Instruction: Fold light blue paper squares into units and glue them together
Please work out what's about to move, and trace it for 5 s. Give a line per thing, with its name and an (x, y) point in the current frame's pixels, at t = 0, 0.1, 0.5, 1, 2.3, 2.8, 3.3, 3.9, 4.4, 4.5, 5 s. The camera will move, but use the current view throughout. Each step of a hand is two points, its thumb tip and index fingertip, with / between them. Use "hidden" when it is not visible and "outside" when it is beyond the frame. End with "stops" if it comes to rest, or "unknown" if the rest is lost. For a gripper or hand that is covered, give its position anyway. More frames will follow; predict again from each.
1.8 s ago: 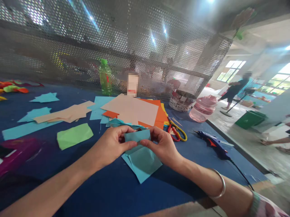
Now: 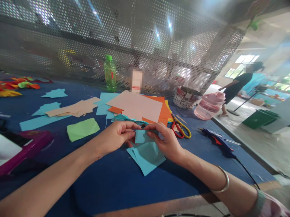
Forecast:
light blue paper square: (143, 136) (143, 136) (142, 139) (139, 138) (135, 142) stops
left hand: (141, 135)/(144, 130) (140, 135)/(143, 130) (139, 140)/(143, 131) (131, 133)/(134, 120) (135, 168)/(137, 165) (132, 163)/(135, 169) (132, 164)/(139, 159) (134, 163)/(137, 163) (132, 167)/(140, 162) (133, 166)/(140, 164) (130, 165)/(139, 158)
right hand: (147, 132)/(144, 131) (147, 132)/(144, 131) (145, 137)/(139, 132) (145, 141)/(142, 146) (137, 158)/(141, 155) (138, 152)/(143, 153) (138, 152)/(143, 152) (139, 151)/(142, 146) (138, 153)/(141, 147) (140, 152)/(141, 146) (155, 146)/(141, 141)

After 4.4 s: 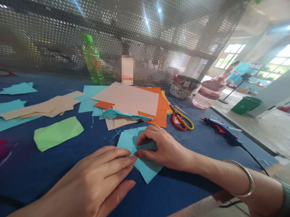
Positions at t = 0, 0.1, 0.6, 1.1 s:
left hand: (130, 176)/(140, 168) (131, 175)/(140, 170) (127, 173)/(138, 163) (129, 170)/(136, 149)
right hand: (136, 154)/(139, 147) (139, 152)/(139, 146) (156, 143)/(139, 140) (150, 136)/(143, 140)

